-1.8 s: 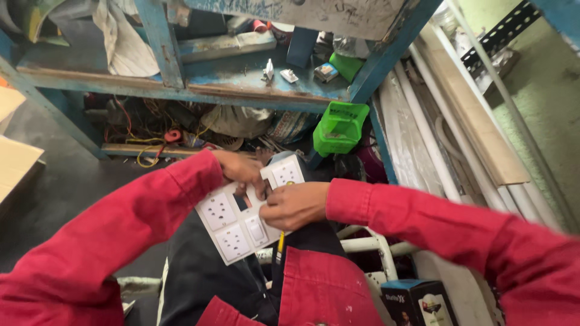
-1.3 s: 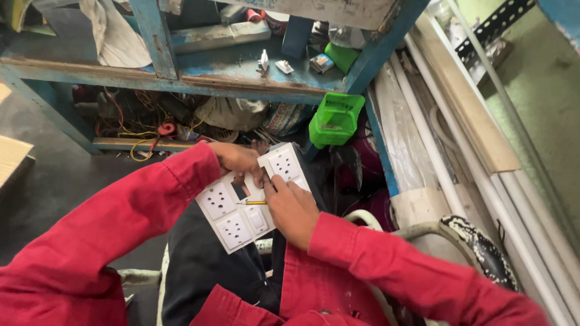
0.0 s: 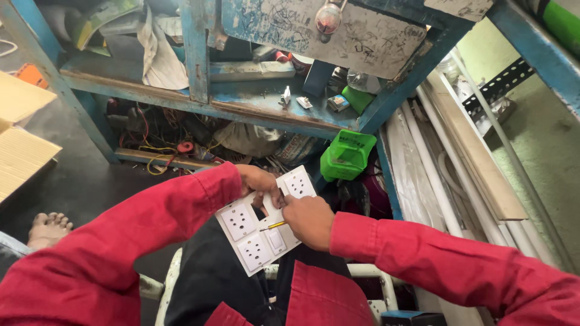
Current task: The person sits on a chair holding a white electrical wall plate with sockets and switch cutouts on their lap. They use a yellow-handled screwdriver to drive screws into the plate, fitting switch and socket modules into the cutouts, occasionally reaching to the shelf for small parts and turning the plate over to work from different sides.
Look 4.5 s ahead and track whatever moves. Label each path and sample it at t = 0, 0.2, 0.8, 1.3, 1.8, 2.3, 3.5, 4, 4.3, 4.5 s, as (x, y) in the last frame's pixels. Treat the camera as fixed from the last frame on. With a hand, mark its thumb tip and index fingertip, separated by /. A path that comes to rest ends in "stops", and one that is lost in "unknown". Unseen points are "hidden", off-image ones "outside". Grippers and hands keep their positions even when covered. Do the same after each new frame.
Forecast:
white electrical wall plate with sockets: (268, 220) (267, 221) (267, 221) (270, 220) (270, 221) (271, 220) (270, 190) (269, 185) (264, 203) (248, 200)
yellow-handled screwdriver: (278, 225) (269, 225) (275, 242) (275, 222) (290, 243) (302, 235) (290, 88) (327, 143) (380, 219) outside
left hand: (280, 208)/(284, 208) (277, 207)/(279, 207) (275, 206)/(281, 209) (275, 207)/(283, 210) (276, 209)/(284, 212) (276, 208)/(284, 213) (248, 198)/(275, 190) (257, 167)/(279, 170) (256, 186)/(271, 190) (242, 178)/(262, 184)
right hand: (295, 220)/(292, 215) (288, 222)/(286, 214) (292, 229)/(290, 219) (294, 225)/(295, 221) (297, 228)/(298, 223) (303, 223)/(298, 217) (277, 97)/(277, 100) unknown

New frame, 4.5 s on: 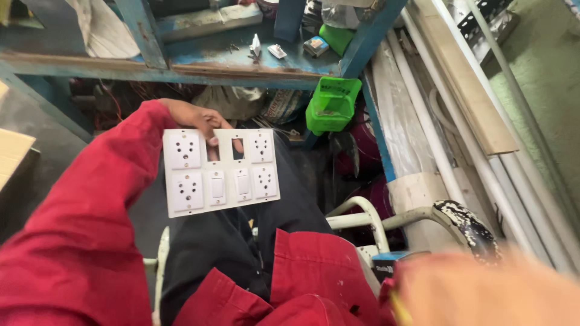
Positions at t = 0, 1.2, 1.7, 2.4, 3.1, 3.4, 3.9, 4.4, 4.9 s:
white electrical wall plate with sockets: (222, 171) (228, 127) (236, 121) (225, 120) stops
yellow-handled screwdriver: (399, 308) (294, 149) (279, 168) (266, 169) (263, 158) (261, 158) (266, 159) (260, 163) (264, 165)
left hand: (210, 150)/(236, 152) (222, 145)/(230, 129) (234, 144)/(231, 126) (225, 144)/(224, 126) (223, 145)/(222, 126) (226, 146)/(226, 127) stops
right hand: outside (277, 134)/(274, 142) (276, 172)/(278, 157) (267, 174)/(266, 160) (273, 174)/(268, 160) (272, 174)/(267, 160) (274, 173)/(270, 161) (271, 178)/(264, 165) (259, 167)/(262, 158)

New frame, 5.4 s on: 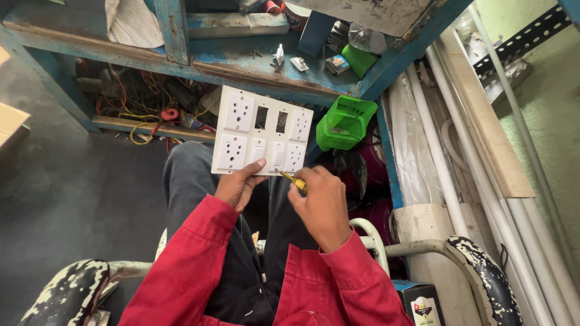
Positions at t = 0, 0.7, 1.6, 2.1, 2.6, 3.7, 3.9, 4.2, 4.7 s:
yellow-handled screwdriver: (295, 181) (290, 175) (294, 169) (293, 171) (293, 173) (295, 172) (299, 175) (293, 171) (296, 170)
right hand: (291, 185)/(300, 176) (290, 178)/(303, 179) (293, 171)/(298, 167) (294, 179)/(303, 168) (297, 172)/(308, 172) (309, 181)/(302, 169) (301, 182)/(309, 175) (302, 180)/(300, 171) (304, 177)/(302, 167)

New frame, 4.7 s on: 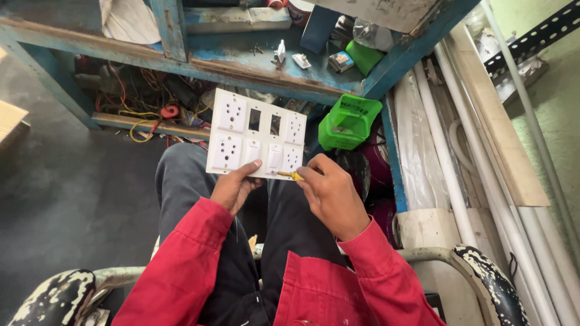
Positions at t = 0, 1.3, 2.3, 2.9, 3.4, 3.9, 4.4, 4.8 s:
right hand: (301, 184)/(299, 173) (296, 180)/(306, 179) (296, 176)/(305, 175) (295, 180)/(297, 169) (293, 179)/(300, 166) (298, 177)/(296, 167) (297, 175)/(300, 161) (297, 170)/(304, 165)

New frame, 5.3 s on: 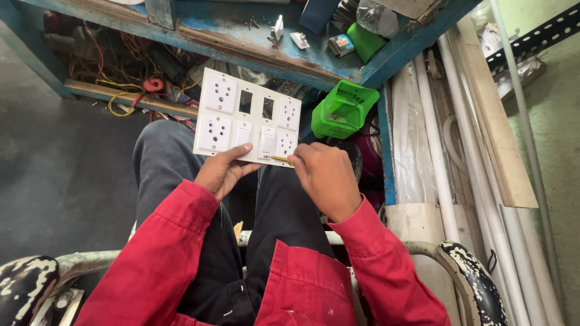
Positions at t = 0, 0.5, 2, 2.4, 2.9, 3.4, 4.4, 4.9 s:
white electrical wall plate with sockets: (249, 119) (249, 118) (272, 155) (275, 155) (276, 156) (280, 157) (281, 166) (283, 167)
yellow-handled screwdriver: (285, 160) (285, 160) (297, 203) (297, 199) (282, 194) (290, 199) (286, 204) (292, 203)
left hand: (247, 147)/(251, 134) (247, 146)/(250, 132) (267, 193)/(271, 168) (270, 186)/(272, 168) (264, 195)/(269, 178) (265, 196)/(269, 174) (268, 200)/(278, 184) (270, 203)/(280, 185)
right hand: (290, 160)/(296, 158) (290, 169)/(289, 149) (284, 195)/(290, 190) (287, 191)/(288, 181) (282, 196)/(288, 186) (284, 197)/(293, 184) (285, 204)/(283, 189) (287, 204)/(287, 193)

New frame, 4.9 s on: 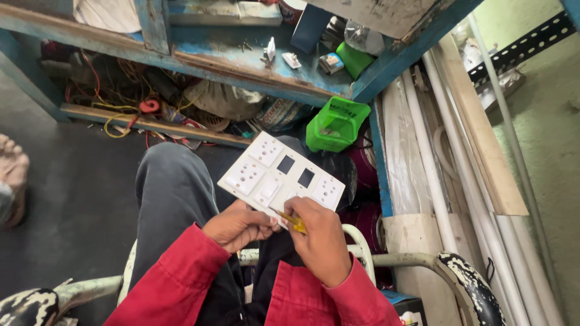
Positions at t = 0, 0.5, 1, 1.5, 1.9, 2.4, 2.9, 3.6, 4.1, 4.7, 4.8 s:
white electrical wall plate with sockets: (282, 184) (278, 186) (274, 191) (260, 175) (258, 174) (258, 171) (282, 157) (299, 166) (285, 167) (263, 181) (265, 183)
yellow-handled screwdriver: (293, 221) (302, 211) (278, 71) (274, 64) (318, 205) (310, 215) hidden hidden hidden hidden hidden
left hand: (271, 221)/(279, 202) (264, 219)/(275, 204) (259, 220)/(270, 201) (249, 205)/(258, 190) (251, 208)/(259, 200) (258, 211)/(265, 191) (228, 145)/(222, 133) (233, 35)/(232, 30) (211, 132)/(248, 139) (195, 176)/(241, 163) (203, 184)/(244, 168)
right hand: (288, 222)/(288, 211) (286, 208)/(291, 210) (259, 77)/(263, 77) (266, 75)/(272, 82) (304, 175)/(297, 179) (297, 183)/(289, 171) (330, 171)/(317, 159) (343, 175)/(333, 168) (328, 175)/(316, 165) (301, 186)/(294, 171) (302, 188)/(295, 171)

